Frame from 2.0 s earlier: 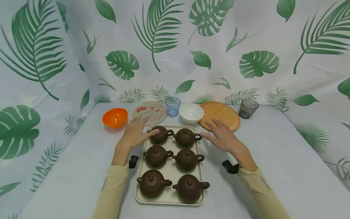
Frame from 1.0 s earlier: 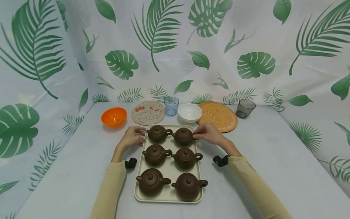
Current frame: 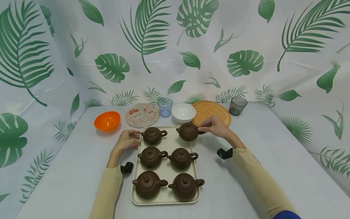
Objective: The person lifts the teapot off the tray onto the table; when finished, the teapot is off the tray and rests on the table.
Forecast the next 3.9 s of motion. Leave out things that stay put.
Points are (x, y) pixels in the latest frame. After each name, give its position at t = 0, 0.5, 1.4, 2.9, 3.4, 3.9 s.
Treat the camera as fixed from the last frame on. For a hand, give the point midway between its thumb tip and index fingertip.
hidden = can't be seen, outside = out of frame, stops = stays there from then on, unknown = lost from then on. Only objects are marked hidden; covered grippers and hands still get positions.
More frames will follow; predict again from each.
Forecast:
small brown clay teapot: (188, 131) (229, 129) (243, 131) stops
right hand: (204, 129) (244, 126) (259, 129) (176, 128) (168, 134) (169, 133)

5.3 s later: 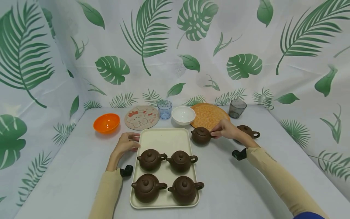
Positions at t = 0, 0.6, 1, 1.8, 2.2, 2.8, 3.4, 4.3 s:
medium brown clay teapot: (180, 161) (180, 161) (180, 161) (180, 161) (180, 161) (196, 154) (242, 151) (252, 152)
right hand: (216, 133) (217, 133) (207, 128) (195, 157) (195, 159) (212, 150) (258, 150) (269, 149)

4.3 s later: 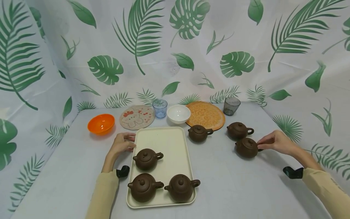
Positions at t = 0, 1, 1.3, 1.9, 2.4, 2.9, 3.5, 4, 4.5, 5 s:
medium brown clay teapot: (146, 159) (146, 159) (146, 159) (146, 159) (157, 152) (194, 153) (200, 151) stops
right hand: (263, 145) (178, 146) (166, 154) (163, 156) (175, 149) (210, 148) (217, 147) (214, 140) (198, 172) (198, 184)

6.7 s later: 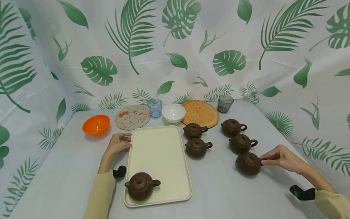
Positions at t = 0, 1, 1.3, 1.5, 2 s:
large brown clay teapot: (140, 186) (140, 186) (140, 186) (140, 186) (173, 173)
right hand: (265, 161) (166, 177) (160, 184) (158, 183) (191, 168)

